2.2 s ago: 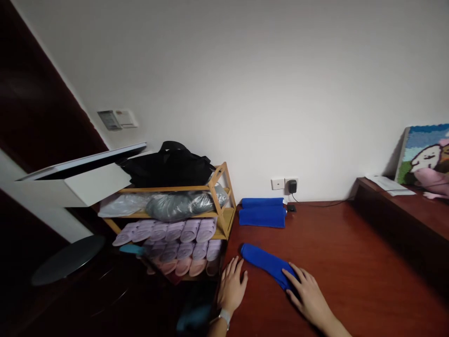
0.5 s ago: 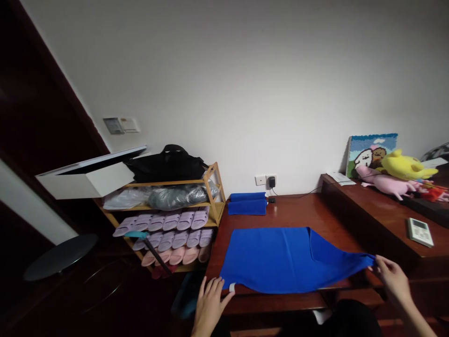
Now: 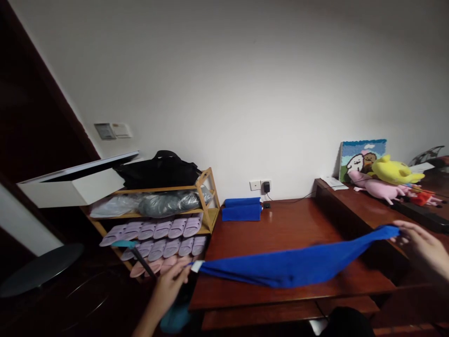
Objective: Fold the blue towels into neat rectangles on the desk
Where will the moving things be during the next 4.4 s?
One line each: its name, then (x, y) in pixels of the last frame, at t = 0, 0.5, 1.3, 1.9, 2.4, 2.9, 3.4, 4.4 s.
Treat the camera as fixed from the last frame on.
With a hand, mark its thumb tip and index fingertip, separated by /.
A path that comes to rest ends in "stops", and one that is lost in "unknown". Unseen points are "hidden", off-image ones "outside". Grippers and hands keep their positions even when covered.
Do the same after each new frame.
blue towel with white tag: (295, 266) (283, 247) (276, 250) (274, 261) (274, 264) (278, 265) (278, 263) (282, 262)
left hand: (189, 267)/(191, 265) (198, 219)/(197, 221) (209, 280)/(212, 278) (199, 295)/(203, 296) (213, 272)/(217, 269) (225, 253)/(225, 244) (232, 245)/(230, 235) (232, 243)/(229, 234)
right hand: (398, 228)/(393, 226) (358, 202)/(356, 201) (349, 263)/(345, 261) (354, 277)/(354, 283) (329, 267)/(327, 261) (297, 249)/(295, 241) (280, 237)/(281, 229) (252, 243)/(254, 233)

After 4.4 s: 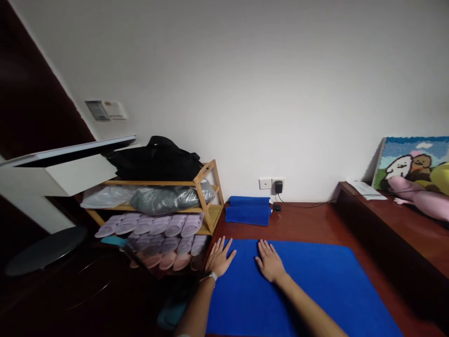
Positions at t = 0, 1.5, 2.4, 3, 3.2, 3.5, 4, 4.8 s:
left hand: (235, 251)/(231, 238) (232, 251)/(230, 238) (231, 250)/(227, 238) (231, 250)/(227, 237) (231, 249)/(227, 237) (229, 257)/(225, 244) (229, 285)/(229, 266) (225, 283)/(228, 270)
right hand: (258, 255)/(260, 242) (256, 253)/(258, 241) (311, 244)/(312, 235) (324, 255)/(326, 244) (345, 256)/(343, 244) (313, 261)/(313, 247) (258, 274)/(261, 258) (287, 282)/(286, 262)

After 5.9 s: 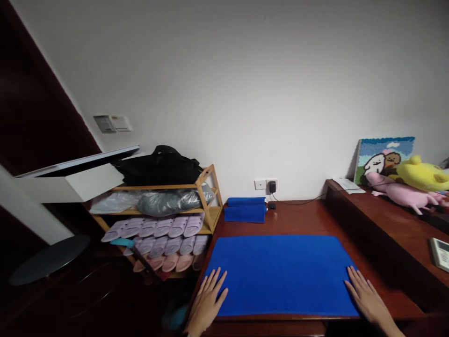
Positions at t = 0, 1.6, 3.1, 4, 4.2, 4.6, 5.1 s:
blue towel with white tag: (279, 272) (276, 268) (234, 279) (270, 295) (274, 299) (283, 288) (281, 283)
left hand: (225, 289)/(226, 271) (331, 290)/(336, 286) unknown
right hand: (348, 290)/(343, 277) (332, 229)/(328, 228) (219, 238)/(220, 239) (315, 226)/(309, 216) (326, 234)/(319, 226) (361, 265)/(345, 263) (322, 237)/(314, 236)

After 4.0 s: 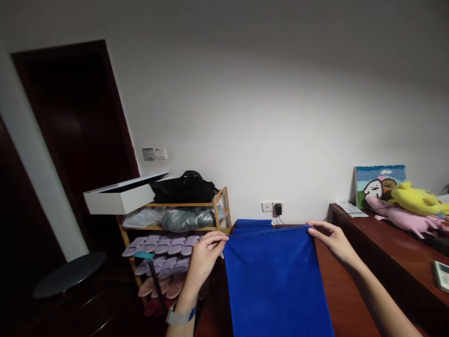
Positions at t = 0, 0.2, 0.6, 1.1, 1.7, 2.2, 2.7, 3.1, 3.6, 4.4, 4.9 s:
blue towel with white tag: (276, 284) (279, 286) (285, 274) (286, 288) (285, 295) (281, 298) (287, 303) (285, 302) stops
left hand: (226, 239)/(227, 240) (232, 241)/(231, 242) (234, 250)/(234, 253) (247, 239)/(249, 241) (273, 283)/(273, 271) (274, 305)/(271, 299) (279, 308)/(273, 288) (275, 296)/(272, 279) (290, 279)/(288, 268) (262, 265)/(259, 257) (301, 268)/(299, 260)
right hand: (309, 230)/(306, 226) (318, 237)/(315, 234) (342, 258)/(333, 260) (321, 248)/(315, 249) (293, 295)/(299, 284) (294, 280)/(290, 268) (308, 284)/(306, 273) (303, 272)/(305, 262) stops

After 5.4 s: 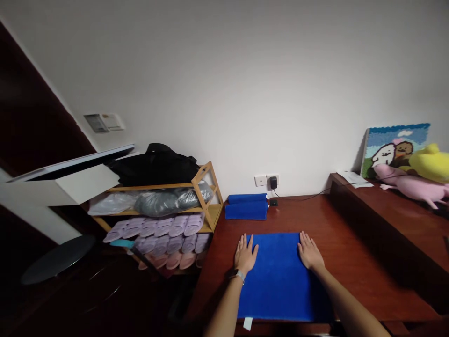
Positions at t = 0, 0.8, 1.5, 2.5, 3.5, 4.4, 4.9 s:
left hand: (256, 245)/(251, 235) (281, 252)/(277, 240) (256, 258)/(249, 246) (272, 239)/(270, 231) (261, 265)/(255, 251) (286, 284)/(281, 265) (242, 296)/(238, 277)
right hand: (298, 243)/(301, 234) (299, 243)/(301, 233) (303, 261)/(305, 248) (298, 242)/(300, 232) (301, 260)/(303, 247) (306, 282)/(307, 265) (308, 285)/(310, 268)

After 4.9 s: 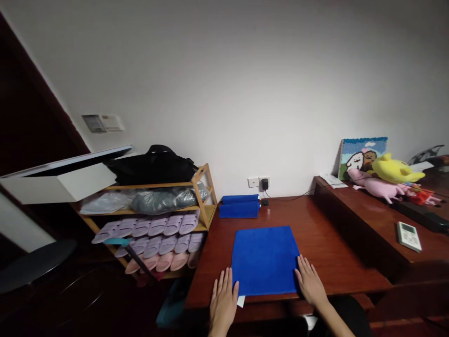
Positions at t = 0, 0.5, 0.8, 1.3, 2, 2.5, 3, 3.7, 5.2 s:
left hand: (236, 284)/(233, 268) (247, 274)/(244, 260) (295, 272)/(292, 256) (243, 283)/(237, 267) (290, 259)/(287, 247) (244, 260)/(236, 248) (243, 261)/(237, 248) (284, 238)/(281, 229) (283, 249)/(281, 238)
right hand: (295, 270)/(297, 257) (297, 280)/(295, 264) (297, 280)/(295, 265) (295, 272)/(294, 259) (291, 261)/(292, 248) (290, 257)/(291, 247) (282, 233)/(284, 226) (284, 235)/(285, 227) (287, 241)/(289, 233)

